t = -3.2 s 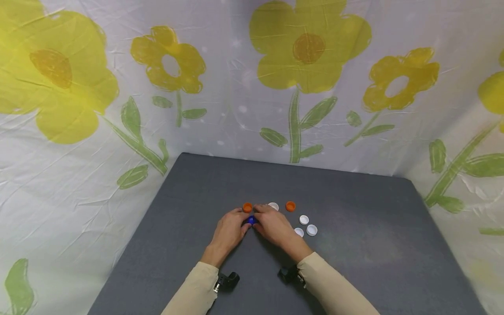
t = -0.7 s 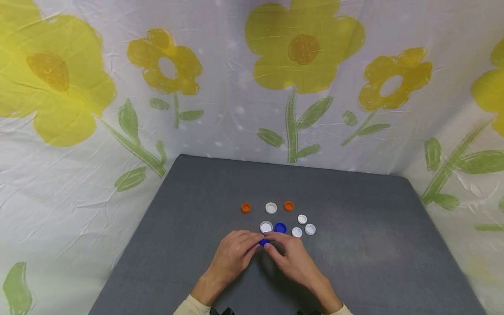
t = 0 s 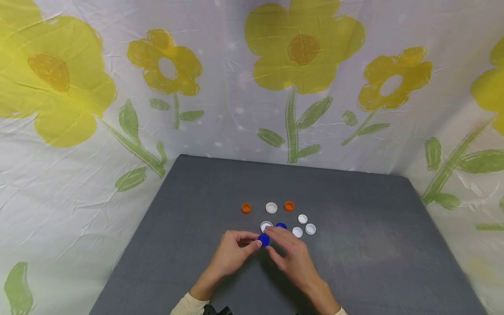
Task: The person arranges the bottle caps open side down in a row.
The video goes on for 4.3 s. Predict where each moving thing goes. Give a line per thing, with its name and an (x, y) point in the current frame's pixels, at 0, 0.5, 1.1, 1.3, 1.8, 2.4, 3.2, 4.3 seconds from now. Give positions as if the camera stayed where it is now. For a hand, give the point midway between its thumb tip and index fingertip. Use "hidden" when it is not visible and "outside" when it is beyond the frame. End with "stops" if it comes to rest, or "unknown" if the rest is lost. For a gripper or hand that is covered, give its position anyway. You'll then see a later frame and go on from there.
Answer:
small blue bottle cap: (263, 240) (262, 243) (249, 258) (245, 264) (240, 277) (239, 281) stops
left hand: (257, 240) (256, 240) (245, 257) (240, 263) (235, 274) (234, 277) (228, 231) (237, 205)
right hand: (261, 239) (260, 241) (246, 258) (242, 265) (237, 275) (236, 278) (254, 225) (248, 205)

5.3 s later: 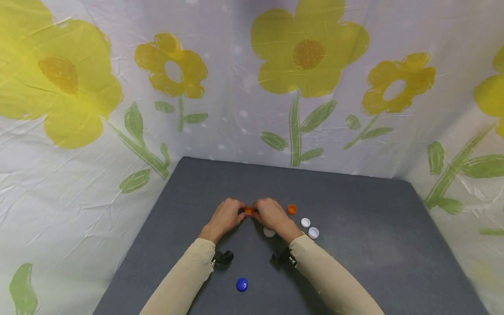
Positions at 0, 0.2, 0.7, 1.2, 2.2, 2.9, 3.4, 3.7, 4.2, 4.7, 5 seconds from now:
orange bottle cap: (249, 211) (249, 210) (251, 207) (258, 208) (271, 234) (275, 238) (275, 236) (275, 236) (275, 243) (276, 250) (270, 265)
left hand: (244, 211) (244, 209) (246, 206) (252, 208) (265, 233) (269, 238) (269, 236) (268, 234) (268, 241) (268, 250) (263, 264)
right hand: (249, 213) (249, 211) (251, 207) (256, 208) (269, 233) (272, 237) (274, 235) (275, 234) (273, 241) (272, 250) (266, 266)

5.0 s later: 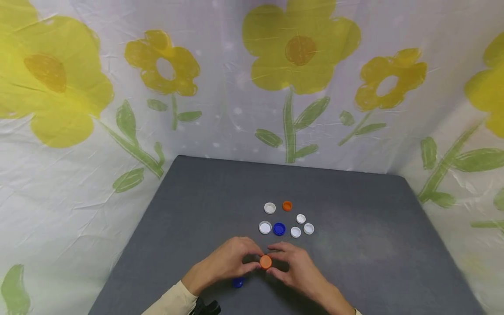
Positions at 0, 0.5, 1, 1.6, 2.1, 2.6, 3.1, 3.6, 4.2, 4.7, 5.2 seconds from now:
orange bottle cap: (265, 262) (259, 276) (259, 283) stops
large white bottle cap: (265, 227) (265, 227) (265, 227) (265, 227) (265, 227) (265, 227) (265, 228) (265, 227) (268, 226) (271, 230) (272, 236)
left hand: (258, 261) (252, 276) (251, 282) (250, 263) (253, 231) (256, 224) (257, 229) (258, 229) (262, 225) (265, 230) (265, 235)
right hand: (261, 263) (255, 276) (256, 283) (262, 268) (269, 231) (266, 227) (266, 232) (265, 230) (266, 227) (269, 231) (271, 235)

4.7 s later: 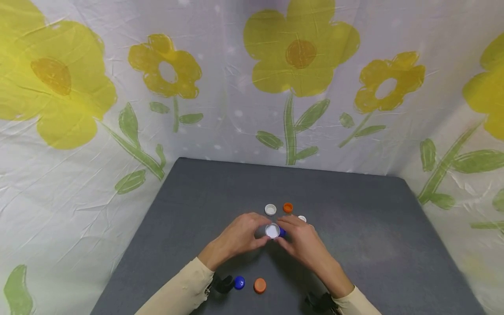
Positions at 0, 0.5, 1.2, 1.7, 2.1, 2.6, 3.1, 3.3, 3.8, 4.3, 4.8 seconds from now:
large white bottle cap: (272, 231) (273, 236) (277, 240) (273, 235) (272, 240) (276, 240) (285, 252) (288, 265) (288, 282) (285, 288) (283, 289)
left hand: (266, 231) (266, 237) (267, 239) (263, 236) (263, 241) (265, 238) (276, 253) (278, 265) (276, 283) (273, 286) (271, 288)
right hand: (270, 232) (272, 236) (274, 241) (275, 236) (272, 239) (275, 240) (283, 252) (285, 264) (285, 282) (282, 288) (279, 290)

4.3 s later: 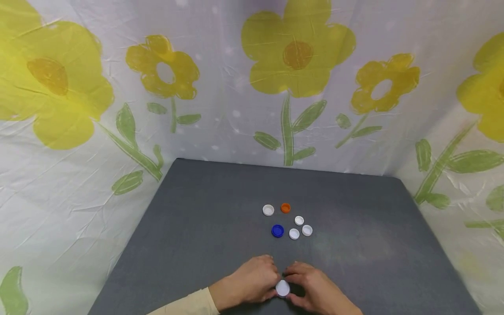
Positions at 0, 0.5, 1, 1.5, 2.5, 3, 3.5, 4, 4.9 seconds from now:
large blue bottle cap: (277, 231) (277, 231) (277, 231) (277, 231) (277, 231) (277, 231) (278, 230) (279, 233) (282, 240)
left hand: (271, 286) (269, 288) (266, 266) (266, 239) (266, 233) (267, 232) (269, 232) (270, 233) (272, 241)
right hand: (280, 288) (277, 290) (284, 268) (285, 240) (279, 228) (276, 231) (277, 230) (278, 232) (278, 240)

